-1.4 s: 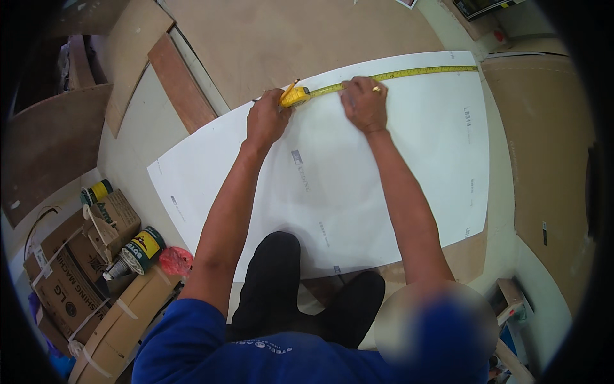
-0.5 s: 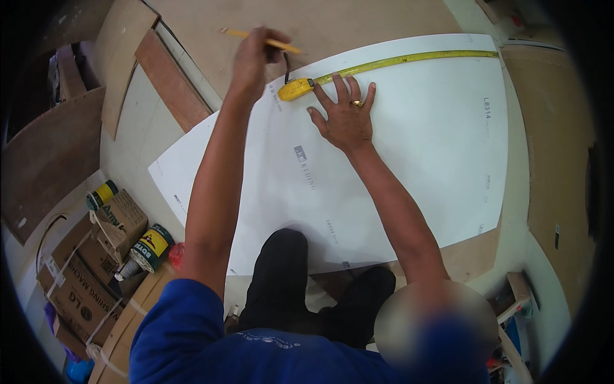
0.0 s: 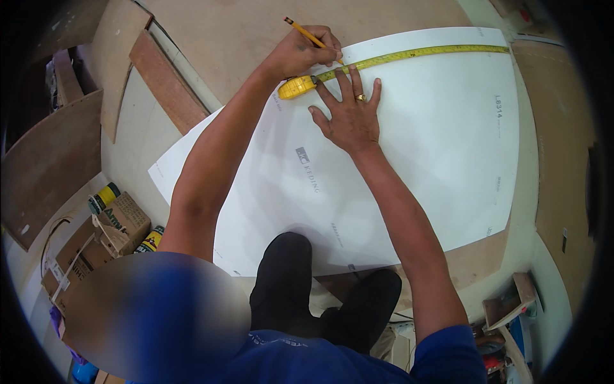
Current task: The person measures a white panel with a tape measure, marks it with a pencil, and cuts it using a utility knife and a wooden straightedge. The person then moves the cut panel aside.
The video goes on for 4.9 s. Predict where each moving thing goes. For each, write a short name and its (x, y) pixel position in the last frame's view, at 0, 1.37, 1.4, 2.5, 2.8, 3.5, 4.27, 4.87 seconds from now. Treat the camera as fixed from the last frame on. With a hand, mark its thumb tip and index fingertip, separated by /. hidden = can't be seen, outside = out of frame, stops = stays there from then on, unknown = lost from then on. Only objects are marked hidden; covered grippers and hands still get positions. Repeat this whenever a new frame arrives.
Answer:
yellow tape measure: (296, 87) (293, 89) (293, 89) (501, 149) (249, 223) (262, 268) hidden hidden
yellow-orange pencil: (313, 39) (313, 42) (313, 42) (514, 153) (253, 210) hidden hidden (233, 251)
white laminate panel: (338, 161) (338, 161) (338, 161) (338, 161) (338, 161) (338, 161) (338, 161) (311, 157)
left hand: (334, 57)/(329, 58) (335, 59)/(329, 58) (334, 57)/(329, 57) (484, 161)/(486, 140) (264, 228)/(249, 222) (258, 275)/(257, 270) (246, 256)/(247, 250) (242, 252)/(247, 249)
right hand: (314, 108)/(320, 84) (313, 107)/(318, 82) (313, 108)/(318, 82) (413, 288)/(421, 278) (383, 284)/(400, 276) (395, 271)/(409, 259) (380, 294)/(392, 284) (379, 288)/(389, 278)

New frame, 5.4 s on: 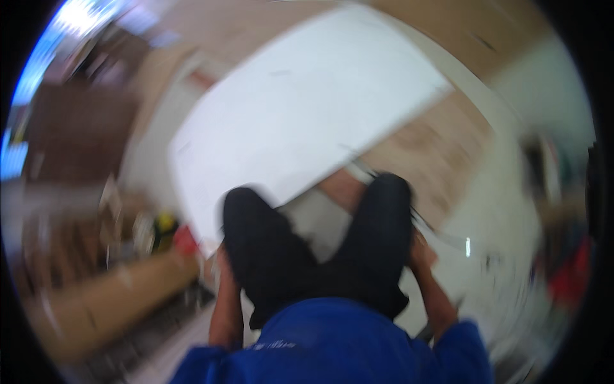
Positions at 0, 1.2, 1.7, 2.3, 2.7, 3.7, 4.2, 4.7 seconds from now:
yellow-orange pencil: hidden (226, 238) (151, 163) outside outside (169, 175) (216, 185) (249, 191)
white laminate panel: (297, 110) (293, 111) (288, 98) (312, 72) (319, 62) (306, 104) stops
long reddish wooden straightedge: (343, 190) (344, 186) (329, 180) (316, 147) (305, 151) (313, 71) (364, 58) (340, 87)
left hand: (224, 232)/(229, 231) (238, 229)/(240, 229) (176, 159)/(181, 171) (320, 13)/(305, 12) outside (179, 180)/(183, 186) (248, 239)/(250, 242) (253, 198)/(256, 201)
right hand: (400, 242)/(407, 225) (402, 243)/(414, 229) (382, 228)/(392, 205) (381, 198)/(376, 167) (412, 218)/(392, 180) (419, 162)/(416, 112) (408, 118)/(419, 99) (382, 163)/(392, 143)

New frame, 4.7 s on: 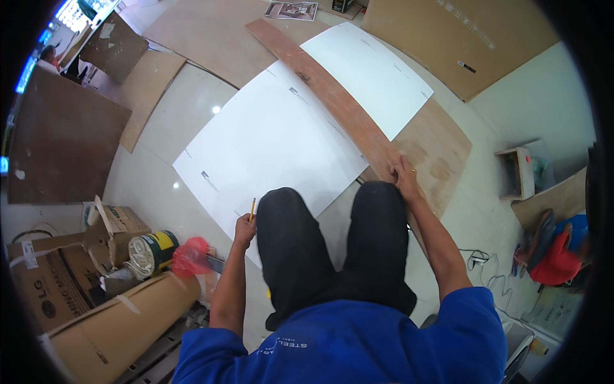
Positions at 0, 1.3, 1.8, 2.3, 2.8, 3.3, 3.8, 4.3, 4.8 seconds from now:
yellow-orange pencil: (252, 209) (326, 142) (326, 135) (306, 136) (318, 136) stops
long reddish wooden straightedge: (347, 110) (347, 128) (347, 128) (330, 135) (331, 124) (347, 140) (356, 127) (361, 130) (366, 132)
left hand: (256, 216)/(258, 219) (336, 153)/(318, 136) (338, 144)/(321, 130) (316, 136)/(318, 140) (330, 137)/(325, 140) (333, 141)/(319, 129) (337, 141)/(320, 132) (333, 148)/(320, 131) (331, 149)/(318, 132)
right hand: (383, 181)/(392, 164) (380, 187)/(383, 171) (382, 189)/(392, 164) (376, 194)/(379, 182) (380, 196)/(383, 183) (378, 191)/(385, 181) (389, 181)/(396, 165) stops

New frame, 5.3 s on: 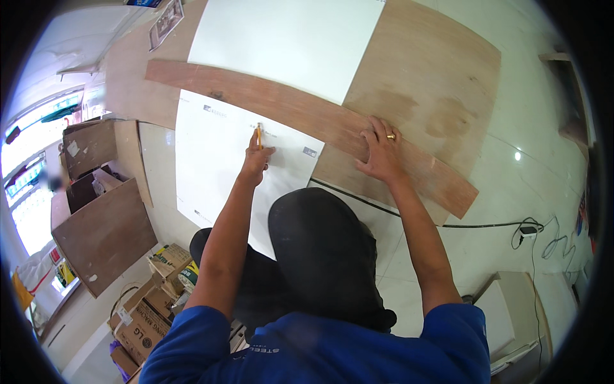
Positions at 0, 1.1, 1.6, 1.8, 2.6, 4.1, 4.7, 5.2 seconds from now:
yellow-orange pencil: (259, 135) (228, 101) (224, 99) (224, 101) (205, 87) (204, 77) stops
long reddish wooden straightedge: (302, 111) (269, 103) (250, 94) stops
left hand: (274, 151)/(261, 132) (249, 101)/(236, 113) (253, 101)/(240, 110) (251, 101)/(239, 109) (220, 77)/(212, 106) (235, 74)/(207, 98) stops
right hand: (361, 161)/(364, 134) (372, 152)/(379, 132) (381, 151)/(389, 133) (376, 153)/(382, 133) stops

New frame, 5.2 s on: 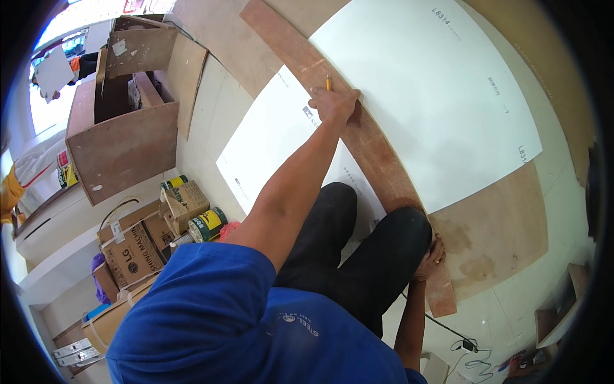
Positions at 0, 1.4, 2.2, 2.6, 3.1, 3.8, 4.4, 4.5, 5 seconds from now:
yellow-orange pencil: (328, 83) (328, 99) (327, 86) (327, 80) (366, 211) (370, 244) stops
long reddish wooden straightedge: (369, 147) (372, 159) (382, 172) (392, 170) (391, 173) (398, 168) stops
left hand: (357, 94)/(311, 92) (354, 113)/(306, 94) (347, 101)/(324, 81) (355, 90)/(330, 72) (363, 214)/(362, 208) (338, 315)/(338, 308) (223, 347)/(231, 337) (218, 336)/(226, 324) (223, 377)/(235, 357)
right hand: (418, 246)/(433, 237) (415, 248)/(422, 237) (407, 243)/(414, 232) (404, 232)/(420, 221) (411, 238)/(430, 230) (368, 303)/(374, 297) outside/(282, 380) outside/(274, 383) outside/(261, 378)

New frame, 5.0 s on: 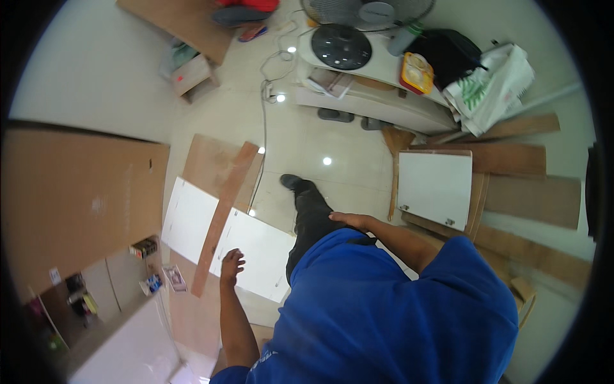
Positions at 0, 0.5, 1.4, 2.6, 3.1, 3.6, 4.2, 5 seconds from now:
left hand: (240, 251)/(240, 249) (313, 257)/(329, 249) (336, 219)/(343, 216) (364, 202)/(365, 201) (307, 340)/(308, 335) (348, 313)/(348, 311) (249, 375)/(253, 373) (224, 379)/(229, 380)
right hand: (332, 216)/(333, 216) (329, 153)/(330, 151) (268, 171)/(267, 167) (234, 224)/(232, 220) (239, 240)/(238, 231) (223, 308)/(222, 302) (243, 327)/(241, 324) (220, 345)/(225, 341)

